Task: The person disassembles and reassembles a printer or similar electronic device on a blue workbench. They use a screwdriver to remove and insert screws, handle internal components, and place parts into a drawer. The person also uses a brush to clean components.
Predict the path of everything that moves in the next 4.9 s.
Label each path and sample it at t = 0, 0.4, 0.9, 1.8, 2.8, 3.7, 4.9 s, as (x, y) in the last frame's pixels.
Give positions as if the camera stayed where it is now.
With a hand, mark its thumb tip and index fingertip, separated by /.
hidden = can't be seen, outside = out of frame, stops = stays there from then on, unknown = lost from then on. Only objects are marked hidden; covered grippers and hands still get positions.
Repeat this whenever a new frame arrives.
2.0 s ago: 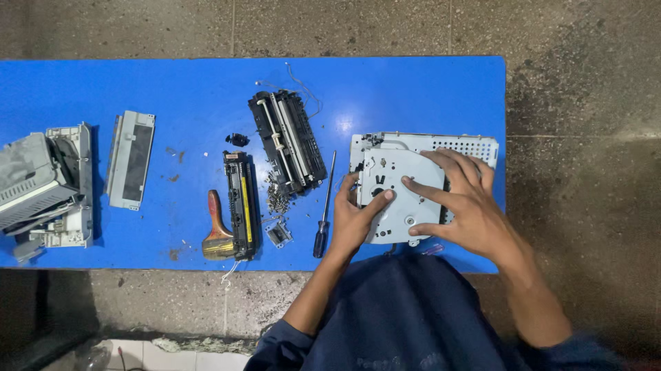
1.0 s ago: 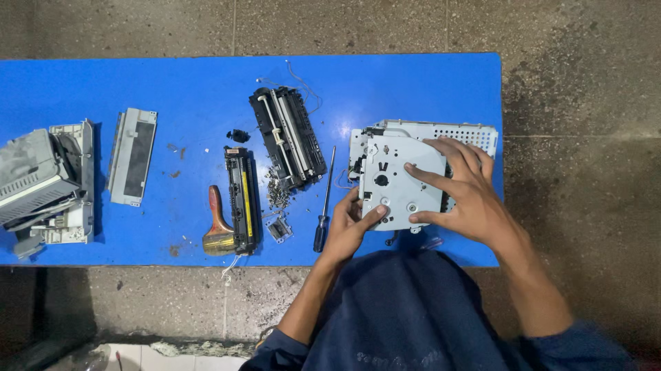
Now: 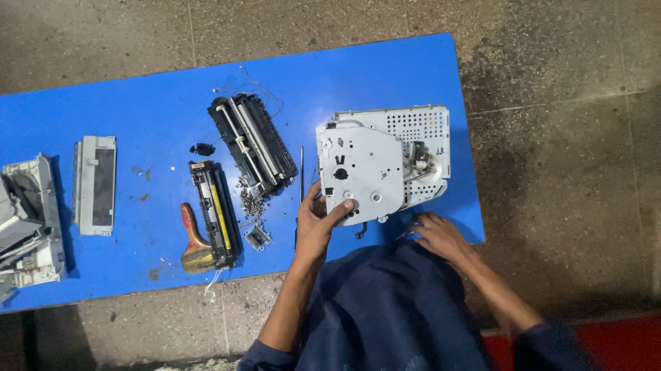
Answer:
black-handled screwdriver: (303, 180) (299, 214) (303, 251) (414, 315) (477, 268) (324, 254) (335, 244)
left hand: (351, 203)/(337, 177) (306, 231)/(291, 222) (318, 259)/(319, 251) (306, 214)/(304, 210) (321, 250)/(328, 245) (299, 241)/(293, 234) (274, 302)/(277, 296)
right hand: (415, 241)/(410, 227) (396, 238)/(391, 223) (331, 286)/(304, 279) (466, 309)/(498, 286) (549, 264)/(563, 241) (342, 251)/(366, 238) (298, 299)/(300, 294)

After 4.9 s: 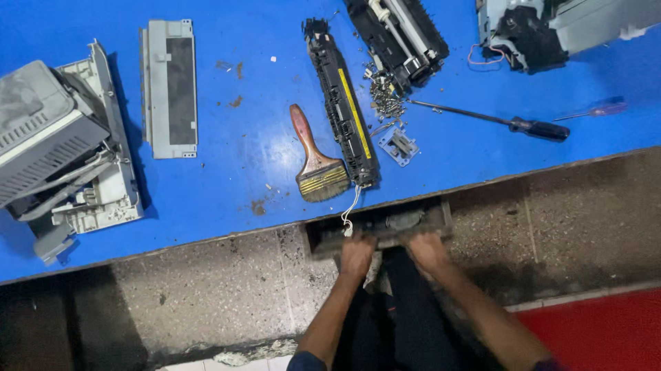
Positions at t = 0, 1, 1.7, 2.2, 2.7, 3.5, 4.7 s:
wooden drawer: (378, 227) (378, 260) (375, 258) (372, 250) (374, 257) (366, 245) (368, 252)
grey plastic printer tray: hidden hidden (388, 233) (376, 250) (375, 254) (366, 254) (365, 246)
left hand: (369, 252)/(372, 244) (379, 300)/(387, 285) (380, 293)/(387, 283) (379, 291)/(385, 279) (375, 297)/(380, 287) (363, 301)/(366, 294) (372, 306)/(379, 294)
right hand: (405, 242)/(403, 238) (376, 277)/(371, 265) (389, 244)/(393, 240) (410, 289)/(424, 295) (350, 217)/(357, 196) (387, 305)/(382, 285) (383, 269)/(374, 262)

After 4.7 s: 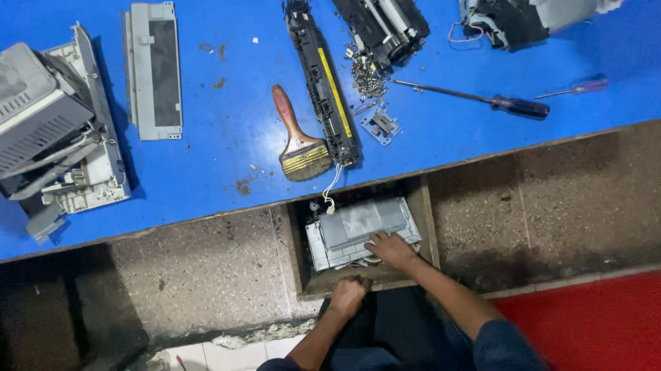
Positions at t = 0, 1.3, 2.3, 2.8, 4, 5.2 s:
red and white handled screwdriver: hidden hidden (388, 233) (453, 201) (600, 112) outside
wooden drawer: (362, 237) (364, 253) (363, 229) hidden hidden hidden
grey plastic printer tray: (362, 233) (388, 228) hidden hidden hidden hidden
left hand: (365, 290)/(372, 279) (365, 299)/(371, 288) (357, 255)/(366, 244) (377, 221)/(375, 212) (410, 104)/(405, 108) (562, 46)/(564, 57)
right hand: (378, 255)/(369, 248) (380, 239)/(383, 231) (395, 242)/(399, 227) (467, 218)/(489, 207) (617, 130)/(623, 98) outside

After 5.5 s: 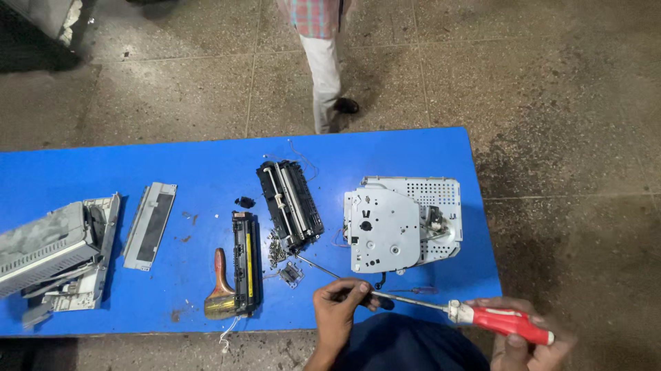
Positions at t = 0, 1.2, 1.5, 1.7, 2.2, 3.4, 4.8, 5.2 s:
red and white handled screwdriver: (463, 313) (480, 258) (466, 246) (460, 244) (445, 235) (456, 228) (442, 223) (451, 231)
left hand: (362, 285)/(368, 287) (427, 251)/(411, 209) (424, 242)/(412, 208) (423, 241)/(413, 207) (427, 244)/(434, 226) (435, 237)/(438, 228) (434, 235)/(431, 231) (437, 236)/(440, 228)
right hand: (515, 329)/(533, 316) (504, 270)/(548, 263) (477, 262)/(516, 249) (466, 259)/(500, 247) (447, 259)/(474, 222) (478, 238)/(479, 213) (465, 239)/(463, 215) (477, 249)/(469, 224)

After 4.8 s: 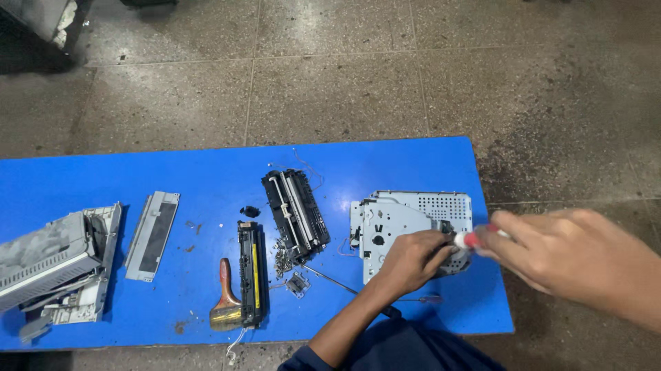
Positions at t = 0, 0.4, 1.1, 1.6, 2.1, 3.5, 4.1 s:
red and white handled screwdriver: (465, 240) (472, 247) (485, 239) (480, 250) (493, 240) (476, 247) (486, 246)
left hand: (451, 249)/(449, 244) (456, 251)/(458, 242) (452, 250)/(461, 236) (460, 251)/(459, 245) (465, 247)/(464, 242) stops
right hand: (490, 258)/(487, 232) (500, 267)/(491, 241) (509, 265)/(501, 242) (517, 275)/(500, 249) (515, 257)/(498, 234) (509, 272)/(486, 245) (499, 264)/(511, 243)

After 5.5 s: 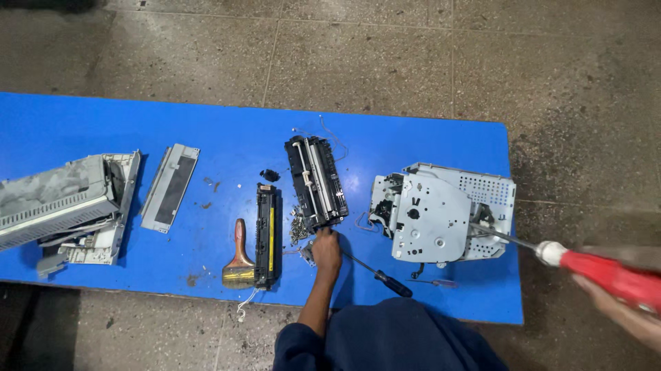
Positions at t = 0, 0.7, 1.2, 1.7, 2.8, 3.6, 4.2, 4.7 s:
red and white handled screwdriver: (556, 255) (496, 285) (487, 276) (495, 279) (482, 273) (446, 241) (435, 243) (431, 244)
left hand: (336, 236)/(337, 234) (379, 244)/(389, 241) (377, 235)/(385, 237) (377, 236)/(383, 234) (417, 249)/(383, 204) (416, 250)/(398, 215) (412, 244)/(402, 216) (414, 248)/(416, 229)
right hand: (554, 274)/(568, 243) (535, 299)/(583, 291) (524, 292)/(565, 293) (534, 297)/(575, 295) (489, 307)/(507, 270) (438, 260)/(459, 243) (422, 263)/(451, 233) (432, 270)/(444, 248)

